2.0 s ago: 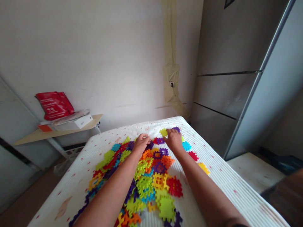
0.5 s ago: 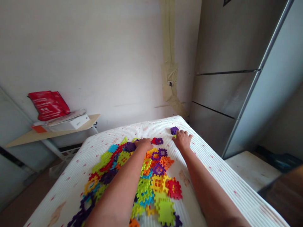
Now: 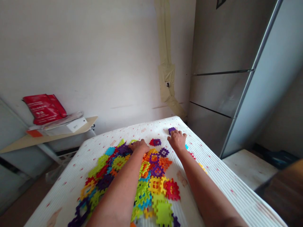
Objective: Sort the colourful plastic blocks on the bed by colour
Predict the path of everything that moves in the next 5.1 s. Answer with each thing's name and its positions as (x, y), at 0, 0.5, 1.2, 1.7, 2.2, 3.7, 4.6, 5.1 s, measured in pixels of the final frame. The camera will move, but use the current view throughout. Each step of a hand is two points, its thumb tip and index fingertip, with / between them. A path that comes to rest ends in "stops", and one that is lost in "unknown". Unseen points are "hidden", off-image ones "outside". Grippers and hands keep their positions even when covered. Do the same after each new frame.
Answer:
lime green square block: hidden (138, 137) (101, 160) (82, 184) (87, 184) (175, 135) (173, 137) (173, 137)
purple window block: (163, 152) (158, 156) (149, 161) (130, 161) hidden hidden hidden hidden
left hand: (148, 150)/(144, 144) (141, 139)/(139, 139) (104, 159)/(106, 152) (98, 180)/(91, 176) (92, 183)/(92, 176) (73, 189)/(69, 186) (77, 189)/(72, 187) (77, 189)/(74, 187)
right hand: (170, 136)/(172, 135) (155, 148)/(155, 140) (146, 150)/(145, 148) (129, 167)/(127, 159) (120, 215)/(108, 198) (176, 138)/(180, 136) (175, 139)/(178, 138) (173, 138)/(177, 134)

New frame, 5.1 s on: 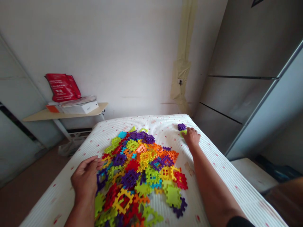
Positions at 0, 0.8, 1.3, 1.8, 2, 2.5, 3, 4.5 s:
lime green square block: (173, 195) (169, 191) (164, 174) (158, 160) (148, 159) (148, 157) (145, 157) (176, 142)
left hand: (101, 158)/(97, 157) (95, 160)/(93, 158) (97, 159)/(95, 157) (97, 160)/(95, 157) (97, 159)/(96, 157) (110, 157)/(110, 154) (140, 161)/(147, 149) (123, 155)/(122, 149)
right hand: (184, 132)/(187, 130) (171, 203)/(164, 187) (170, 191)/(161, 179) (155, 166)/(155, 153) (146, 152)/(147, 143) (180, 153)/(178, 148) (168, 155)/(166, 154) (180, 141)/(177, 138)

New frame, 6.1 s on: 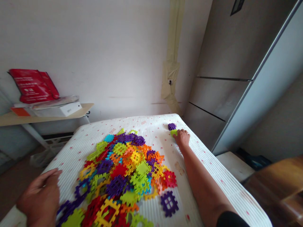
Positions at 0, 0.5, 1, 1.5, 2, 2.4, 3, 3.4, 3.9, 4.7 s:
lime green square block: (143, 168) (143, 168) (147, 164) (128, 150) (130, 150) (139, 141) (176, 132) (175, 132) (174, 132) (178, 135)
lime green square block: (130, 198) (130, 198) (130, 198) (130, 198) (130, 198) (130, 198) (130, 198) (130, 198) (130, 198) (126, 192)
right hand: (175, 134)/(177, 134) (173, 127)/(173, 126) (173, 124)/(173, 123) (141, 147)/(139, 144) (128, 159)/(131, 145) (137, 147)/(139, 135) (176, 133)/(179, 132) (175, 133)/(178, 133) (174, 130)/(176, 127) (171, 126)/(171, 124)

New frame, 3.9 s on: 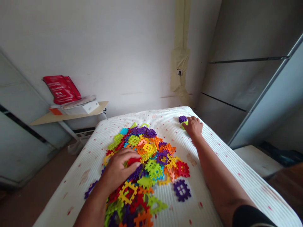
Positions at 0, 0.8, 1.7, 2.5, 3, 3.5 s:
lime green square block: (145, 182) (141, 177) (146, 162) (137, 145) (169, 119) (185, 124)
left hand: (138, 162)/(141, 158) (143, 175)/(145, 175) (140, 157)/(145, 154) (134, 148)/(129, 147) (117, 146)/(114, 143) (93, 157)/(88, 155)
right hand: (184, 123)/(187, 119) (181, 118)/(182, 116) (180, 119)/(179, 117) (138, 154)/(139, 142) (169, 125)/(171, 119) (187, 124)/(189, 121)

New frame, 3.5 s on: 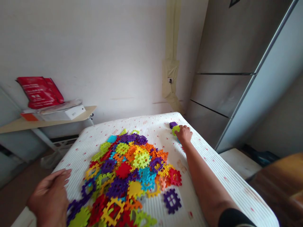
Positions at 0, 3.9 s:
left hand: (72, 171)/(66, 168) (132, 186)/(133, 188)

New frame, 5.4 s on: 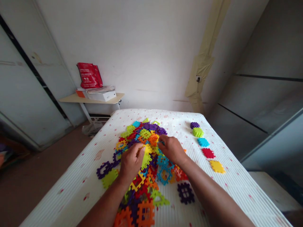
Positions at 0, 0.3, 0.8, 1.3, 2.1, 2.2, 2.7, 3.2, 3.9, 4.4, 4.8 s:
yellow square block: (147, 149) (147, 147) (151, 151) (151, 153) (220, 159) (220, 163) (220, 165) stops
lime green square block: hidden hidden (156, 169) (156, 169) (156, 169) (156, 169) (156, 169) (156, 170) (155, 152) (150, 151) (151, 150)
left hand: (144, 148)/(145, 148) (142, 148)/(143, 146) (144, 152)/(148, 152) (140, 153)/(149, 150) (146, 151)/(149, 149) (146, 151)/(149, 149) (146, 151)/(149, 149) (152, 166)/(158, 166) (151, 154)/(151, 154) (147, 149)/(144, 146) (147, 148)/(143, 149)
right hand: (160, 144)/(159, 145) (154, 144)/(153, 142) (148, 155)/(150, 152) (149, 160)/(150, 151) (218, 161)/(219, 157) (219, 164)/(220, 160) (218, 168)/(220, 164) (215, 167)/(220, 163) (202, 161)/(200, 158) (153, 159)/(155, 149) (147, 159)/(152, 142)

